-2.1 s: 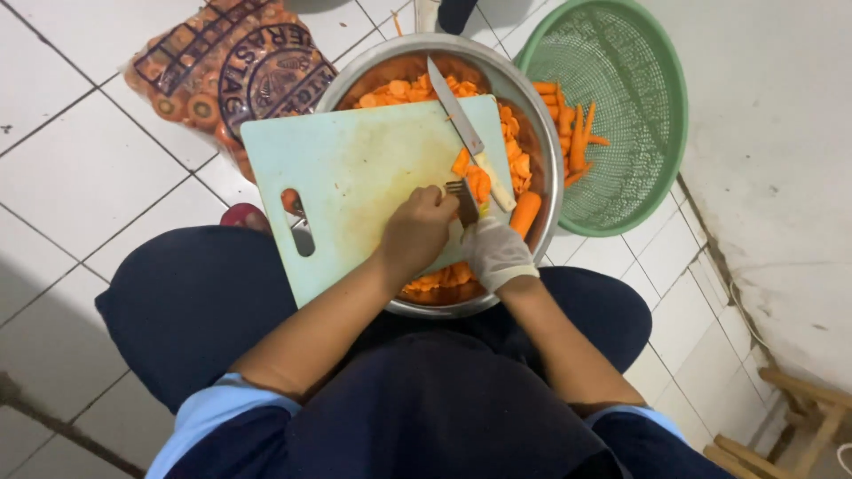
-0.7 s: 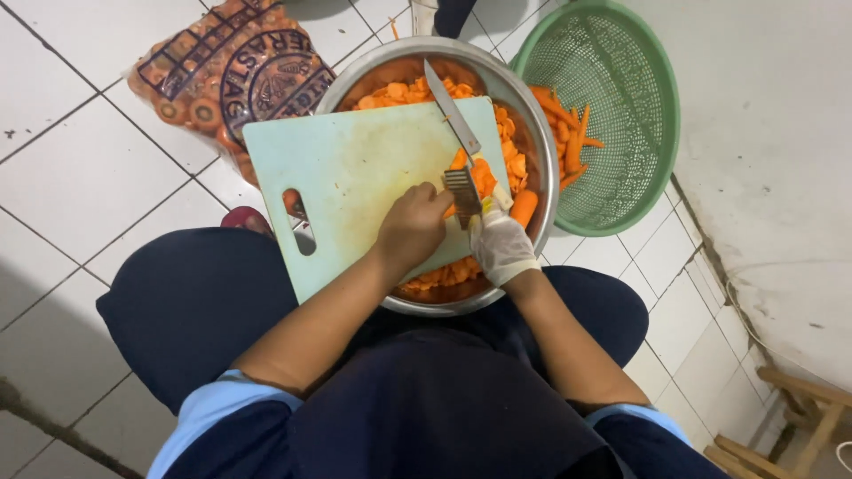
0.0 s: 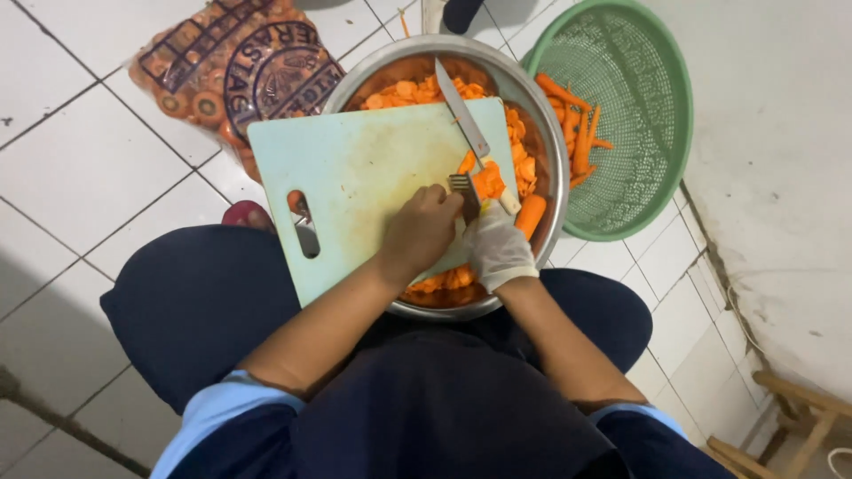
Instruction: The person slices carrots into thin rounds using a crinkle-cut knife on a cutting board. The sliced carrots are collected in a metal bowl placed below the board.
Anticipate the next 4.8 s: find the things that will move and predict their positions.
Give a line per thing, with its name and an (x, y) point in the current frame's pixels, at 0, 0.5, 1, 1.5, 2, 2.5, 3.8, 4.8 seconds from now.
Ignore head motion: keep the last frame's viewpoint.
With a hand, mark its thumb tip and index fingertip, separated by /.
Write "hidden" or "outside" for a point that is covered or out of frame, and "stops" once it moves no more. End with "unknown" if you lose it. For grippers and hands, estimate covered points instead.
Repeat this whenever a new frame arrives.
right hand: (474, 219)/(485, 220) (468, 227)/(483, 222) (471, 226)/(480, 214) (451, 225)/(463, 203) (458, 221)/(472, 205) (463, 220)/(478, 212) (469, 222)/(482, 226) (461, 218)/(471, 224)

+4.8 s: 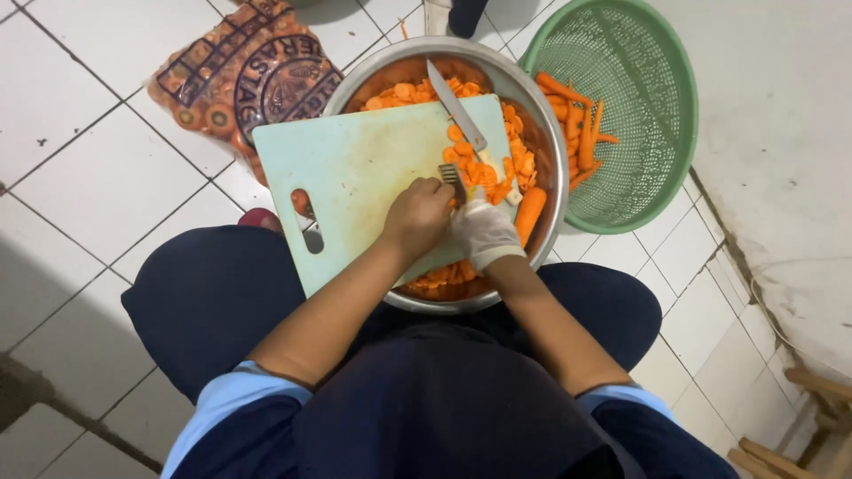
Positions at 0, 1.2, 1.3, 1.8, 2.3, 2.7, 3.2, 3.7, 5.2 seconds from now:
right hand: (458, 205)/(470, 211) (459, 211)/(472, 219) (454, 219)/(462, 225) (454, 210)/(466, 219) (470, 206)/(485, 200) (467, 211)/(479, 204) (464, 216)/(478, 212) (457, 209)/(469, 215) (455, 213)/(473, 207)

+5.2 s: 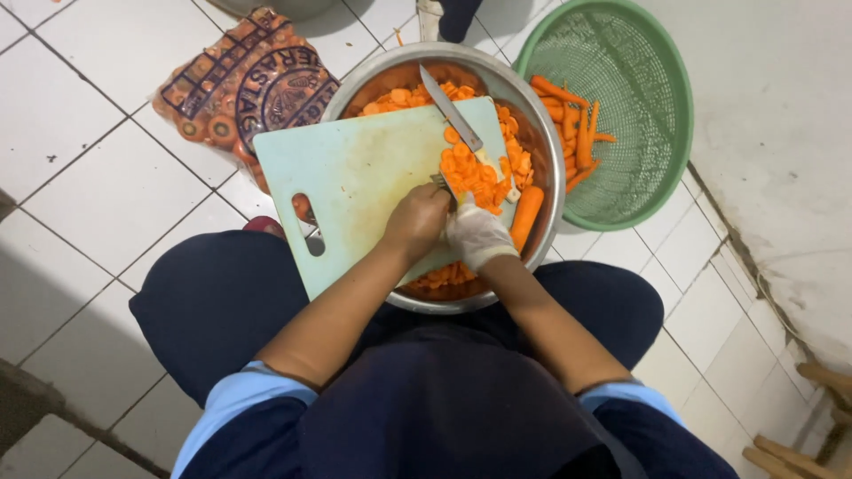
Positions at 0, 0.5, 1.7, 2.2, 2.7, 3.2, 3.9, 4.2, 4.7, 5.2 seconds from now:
crinkle-cut knife: (445, 192) (444, 192) (450, 192) (455, 192) (449, 190) (483, 182) (491, 201) (484, 203) (451, 220) (475, 201)
left hand: (449, 205)/(444, 205) (450, 208)/(442, 208) (440, 205)/(437, 209) (431, 203)/(435, 211) (434, 207)/(434, 210) (441, 207)/(442, 193) (453, 197)/(440, 197) (447, 212)/(443, 209) (433, 225)/(436, 220) (430, 218)/(432, 210)
right hand: (454, 212)/(471, 206) (452, 214)/(470, 204) (457, 214)/(475, 211) (461, 215)/(477, 202) (453, 214)/(469, 200) (481, 200)/(497, 209) (495, 223)/(508, 207) (487, 222)/(501, 206) (454, 238)/(470, 221) (477, 223)/(490, 221)

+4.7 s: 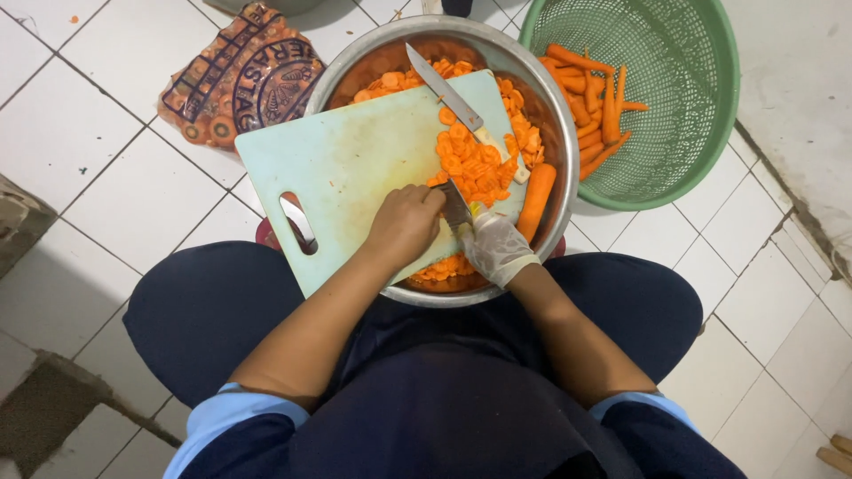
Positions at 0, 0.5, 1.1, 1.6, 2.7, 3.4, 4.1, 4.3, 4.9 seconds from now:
crinkle-cut knife: (454, 206) (480, 184) (601, 155) (601, 160) (444, 205) (457, 193) (455, 199) (450, 199) (468, 186)
short carrot piece: hidden hidden hidden hidden (418, 229) (438, 218) (437, 211) stops
small pile of carrot slices: (473, 164) (473, 164) (487, 172) (491, 170) (469, 161) stops
left hand: (433, 212)/(436, 207) (425, 206)/(428, 197) (453, 194)/(467, 162) (484, 185)/(486, 168) (424, 247)/(424, 208) (442, 227)/(439, 215) (436, 220)/(432, 212) (436, 216)/(432, 210) (438, 214)/(437, 203)
right hand: (456, 226)/(475, 207) (482, 208)/(499, 205) (592, 182)/(609, 168) (597, 195)/(617, 173) (453, 231)/(465, 205) (461, 220)/(478, 200) (458, 221)/(475, 207) (452, 225)/(468, 210) (474, 209)/(489, 192)

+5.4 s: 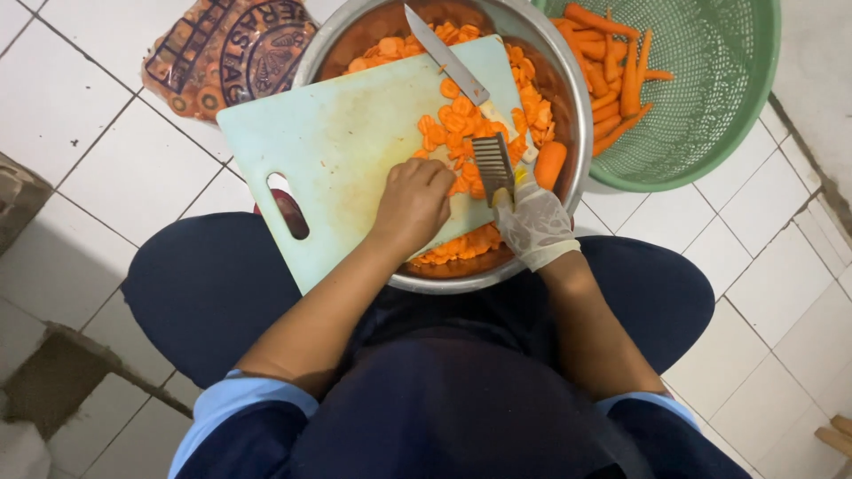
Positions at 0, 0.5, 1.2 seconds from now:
crinkle-cut knife: (494, 165) (450, 182) (448, 179)
short carrot piece: (454, 188) (439, 198) (438, 195)
left hand: (445, 191)/(448, 183) (441, 205)/(434, 195) (443, 214)/(432, 196)
right hand: (498, 198)/(515, 190) (452, 209)/(465, 188) (472, 212)/(468, 208)

